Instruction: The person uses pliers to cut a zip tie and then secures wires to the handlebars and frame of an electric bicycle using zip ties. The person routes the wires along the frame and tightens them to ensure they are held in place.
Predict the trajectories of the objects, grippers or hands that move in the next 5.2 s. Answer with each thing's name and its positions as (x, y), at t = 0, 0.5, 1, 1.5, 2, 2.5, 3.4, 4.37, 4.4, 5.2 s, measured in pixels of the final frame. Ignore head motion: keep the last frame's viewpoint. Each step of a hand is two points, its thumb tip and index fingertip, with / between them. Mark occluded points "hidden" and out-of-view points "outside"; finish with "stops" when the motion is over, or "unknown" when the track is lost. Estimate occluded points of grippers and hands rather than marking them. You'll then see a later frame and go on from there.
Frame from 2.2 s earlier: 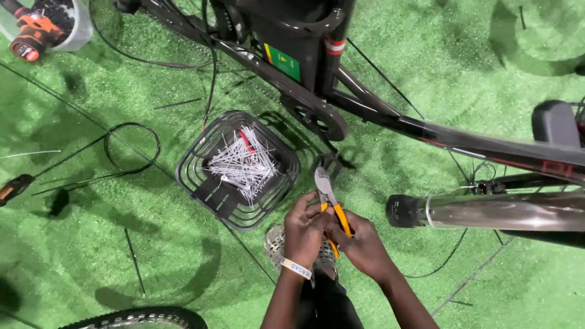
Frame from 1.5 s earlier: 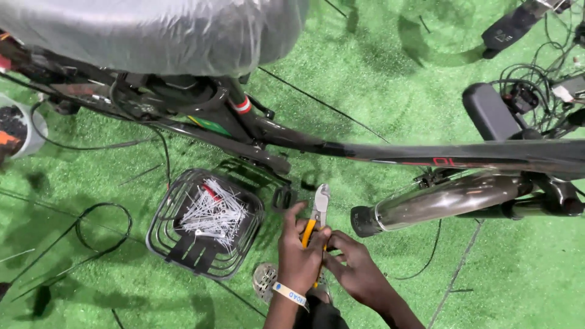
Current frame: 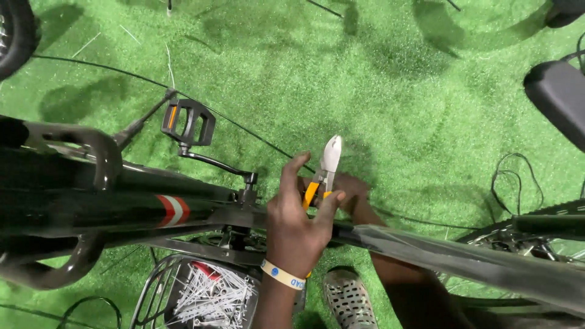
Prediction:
yellow-handled cutting pliers: (323, 181) (299, 234) outside hidden hidden hidden hidden hidden hidden hidden
long black cable housing: (251, 133) (271, 155) outside hidden hidden hidden hidden hidden hidden hidden
left hand: (341, 190)/(308, 159) (331, 237)/(292, 214) outside unknown
right hand: (340, 181)/(348, 166) outside outside unknown

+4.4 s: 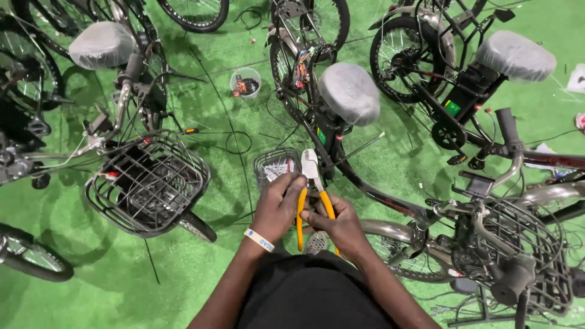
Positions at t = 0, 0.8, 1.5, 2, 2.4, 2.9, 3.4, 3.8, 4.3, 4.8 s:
yellow-handled cutting pliers: (313, 190) (383, 155) (363, 150) (372, 155) (367, 154) (342, 169) (306, 185) (293, 188) (305, 185) (304, 178)
long black cable housing: (315, 178) (300, 182) (296, 166) (303, 163) (304, 161) (288, 151) (283, 149) (283, 155) (288, 154) (288, 146)
left hand: (301, 179)/(307, 180) (282, 189)/(288, 195) (282, 172)/(297, 162) (287, 164)/(308, 153) (294, 161)/(305, 152) (283, 154)/(286, 156) (279, 145)/(273, 149) (280, 155)/(275, 159) (282, 157)/(282, 160) (284, 153)/(282, 156)
right hand: (293, 212)/(320, 219) (328, 176)/(368, 156) (307, 161)/(351, 149) (314, 162)/(359, 154) (309, 165)/(355, 155) (324, 174)/(328, 165) (305, 199)/(318, 184) (291, 206)/(298, 185) (298, 198)/(294, 185) (295, 198)/(308, 177)

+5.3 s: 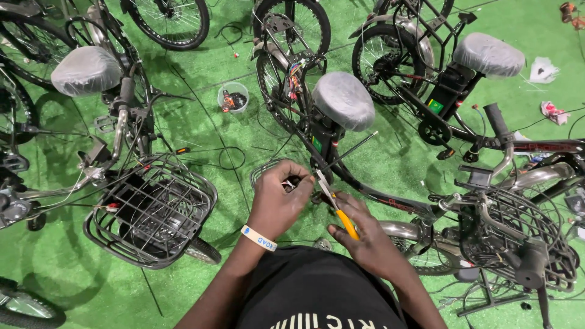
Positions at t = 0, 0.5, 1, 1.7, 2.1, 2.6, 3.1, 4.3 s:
yellow-handled cutting pliers: (334, 203) (329, 206) (327, 204) (326, 205) (325, 205) (328, 202) (309, 204) (388, 189)
long black cable housing: (314, 175) (312, 178) (309, 175) (310, 176) (310, 177) (311, 175) (294, 172) (308, 188)
left hand: (311, 179)/(310, 179) (308, 182)/(308, 184) (308, 177)/(310, 180) (308, 179)/(310, 180) (308, 180)/(309, 181) (309, 175)/(311, 179) (296, 168)/(299, 167) (311, 186)/(305, 183)
right hand: (328, 229)/(331, 195) (323, 224)/(324, 215) (323, 221)/(329, 200) (323, 224)/(325, 196) (324, 224)/(323, 202) (320, 219)/(338, 200) (295, 214)/(310, 221) (309, 195)/(316, 190)

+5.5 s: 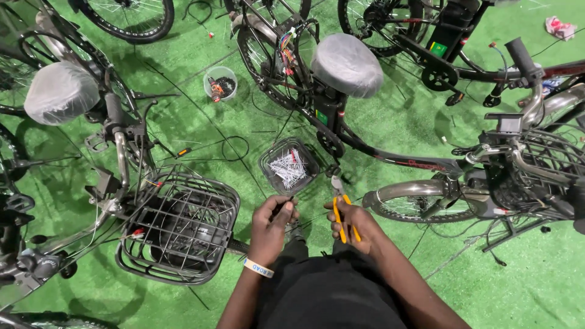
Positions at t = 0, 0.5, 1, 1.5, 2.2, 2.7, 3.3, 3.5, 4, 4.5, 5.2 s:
yellow-handled cutting pliers: (342, 207) (313, 203) (298, 193) (292, 180) stops
long black cable housing: (285, 203) (279, 186) (281, 187) (294, 175) (368, 173) (445, 179) (489, 146) (500, 136) (539, 150) (571, 116) outside
left hand: (288, 204)/(294, 203) (284, 182)/(289, 192) (280, 189)/(281, 189) (294, 179)/(294, 178) (318, 184)/(316, 187) (409, 181)/(400, 182) (435, 160)/(429, 157) (452, 142)/(442, 142) (486, 154)/(474, 153) (529, 158)/(516, 170) outside
right hand: (339, 198)/(325, 206) (305, 191)/(297, 195) (293, 188)/(294, 194) (297, 168)/(296, 176) (441, 148)/(435, 148) (493, 174)/(480, 168) (551, 136)/(543, 128) (571, 130)/(574, 125) outside outside outside

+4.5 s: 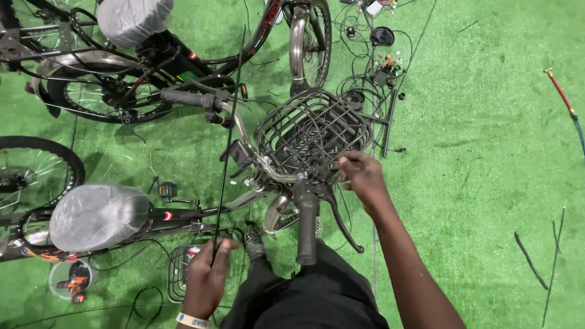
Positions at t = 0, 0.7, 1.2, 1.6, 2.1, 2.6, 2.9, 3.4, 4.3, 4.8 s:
long black cable housing: (227, 160) (303, 164) (302, 156) (299, 156) (275, 136) (257, 113) (241, 151) (7, 96) (236, 115) (256, 111)
thin silver brake wire: hidden hidden hidden hidden hidden hidden (200, 178) (118, 173) (278, 136) (315, 175)
left hand: (225, 245)/(237, 249) (311, 232)/(304, 233) (312, 230)/(303, 232) (310, 230)/(300, 235) (268, 200)/(254, 197) (231, 178)/(236, 171) (218, 194)/(230, 193) (42, 170)/(71, 160) (223, 168)/(226, 172) (243, 177)/(242, 176)
right hand: (343, 161)/(339, 156) (331, 172)/(327, 166) (333, 144)/(321, 148) (325, 151)/(326, 147) (308, 164)/(309, 163) (251, 169)/(259, 154) (156, 218)/(172, 208) (153, 198)/(170, 167) (232, 189)/(236, 175) (335, 156)/(327, 146)

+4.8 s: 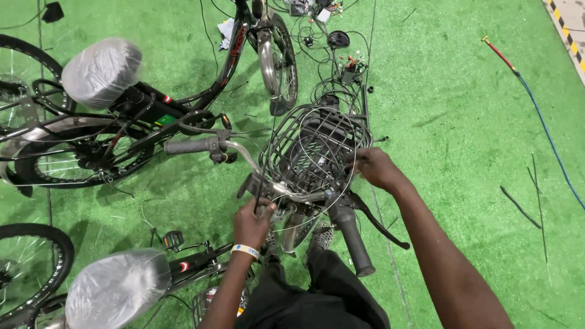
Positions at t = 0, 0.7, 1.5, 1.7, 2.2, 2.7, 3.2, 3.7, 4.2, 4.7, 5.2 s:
long black cable housing: (271, 142) (273, 133) (281, 137) (272, 120) (270, 127) (280, 128) (262, 86) (439, 60) (363, 97) (440, 40) hidden
thin silver brake wire: (343, 187) (370, 155) (392, 119) (390, 107) (375, 104) (342, 91) (301, 107) (318, 109) (345, 84) (343, 103) (341, 121)
bundle of black electrical wires: (352, 164) (335, 156) (351, 142) (348, 142) (319, 161) (366, 103) (432, 111) (434, 124) (502, 121) (399, 146) (468, 54)
left hand: (274, 208)/(272, 207) (285, 204)/(280, 206) (302, 188)/(304, 194) (284, 175)/(290, 173) (285, 203)/(290, 202) (289, 182)/(300, 182) (281, 149)/(288, 150) (397, 121)/(408, 120) (374, 119)/(374, 129) (444, 64)/(460, 61) (400, 111)/(407, 114)
right hand: (356, 165)/(344, 157) (331, 176)/(335, 156) (350, 141)/(348, 137) (351, 136)/(361, 136) (315, 143)/(312, 139) (376, 81)/(380, 83) (459, 76)/(451, 85) (459, 105)/(456, 97) (579, 101)/outside (385, 167)/(385, 140) (447, 71)/(433, 70)

